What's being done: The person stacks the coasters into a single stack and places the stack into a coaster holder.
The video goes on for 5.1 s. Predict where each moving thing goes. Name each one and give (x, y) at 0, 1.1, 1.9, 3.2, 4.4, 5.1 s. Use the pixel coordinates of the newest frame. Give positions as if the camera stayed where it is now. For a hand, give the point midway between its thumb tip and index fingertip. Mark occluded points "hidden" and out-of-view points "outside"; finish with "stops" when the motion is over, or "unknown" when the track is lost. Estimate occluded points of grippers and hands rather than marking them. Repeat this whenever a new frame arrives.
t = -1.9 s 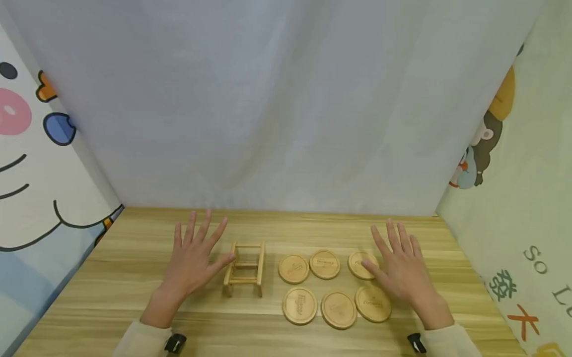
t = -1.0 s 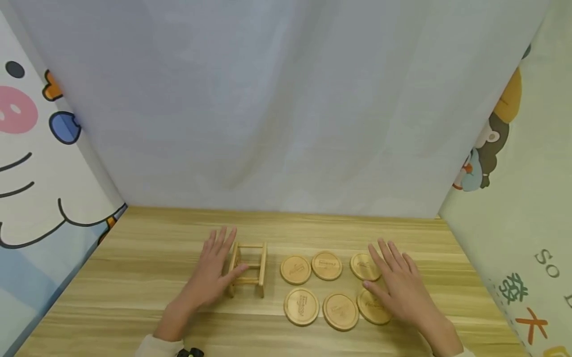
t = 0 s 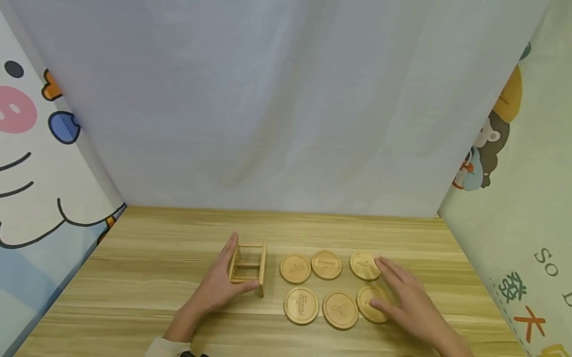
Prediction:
round wooden coaster: (374, 304) (375, 304) (377, 304) (363, 302) (342, 304) (340, 306)
right hand: (363, 273) (359, 295) (359, 296) (348, 294) (328, 296) (325, 299)

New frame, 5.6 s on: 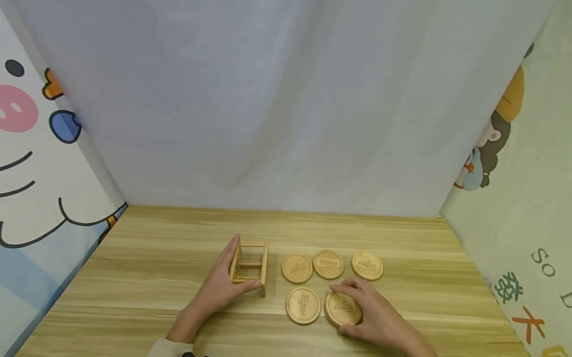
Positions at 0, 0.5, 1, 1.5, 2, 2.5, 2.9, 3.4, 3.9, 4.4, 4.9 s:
right hand: (327, 300) (326, 299) (325, 298) (320, 296) (310, 295) (302, 294) (297, 295) (292, 297) (289, 298) (290, 298) (291, 302)

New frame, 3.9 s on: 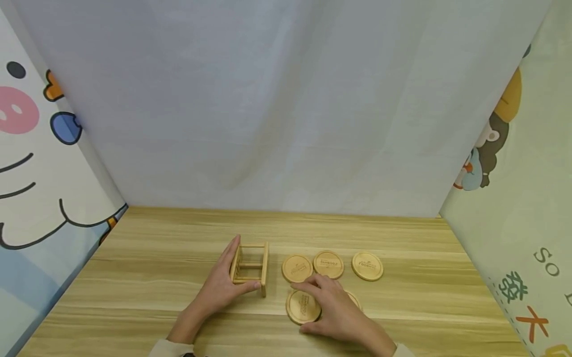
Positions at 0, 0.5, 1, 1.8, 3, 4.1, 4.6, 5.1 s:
round wooden coaster: (304, 306) (304, 306) (305, 308) (307, 305) (322, 302) (340, 300) (344, 301) (345, 302)
right hand: (290, 299) (291, 298) (292, 303) (294, 299) (310, 294) (324, 293) stops

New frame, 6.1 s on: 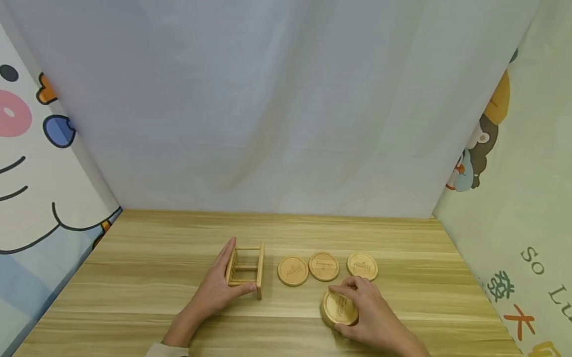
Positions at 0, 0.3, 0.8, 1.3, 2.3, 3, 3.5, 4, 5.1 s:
right hand: (325, 299) (325, 299) (324, 295) (333, 279) (345, 263) (345, 258) stops

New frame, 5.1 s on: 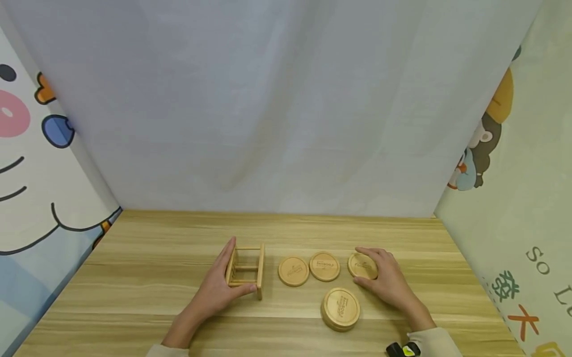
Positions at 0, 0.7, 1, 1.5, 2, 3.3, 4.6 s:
round wooden coaster: (363, 266) (364, 267) (365, 267) (366, 267) (365, 269) (364, 280) (356, 290)
right hand: (348, 258) (349, 259) (349, 259) (349, 259) (348, 261) (346, 271) (337, 281)

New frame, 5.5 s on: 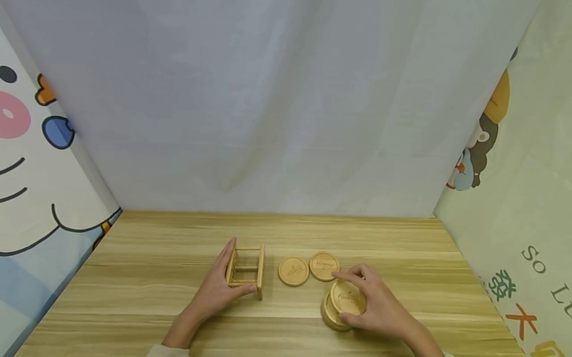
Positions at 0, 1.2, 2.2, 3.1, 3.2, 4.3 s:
right hand: (329, 288) (323, 293) (321, 293) (322, 280) (321, 278) (317, 253)

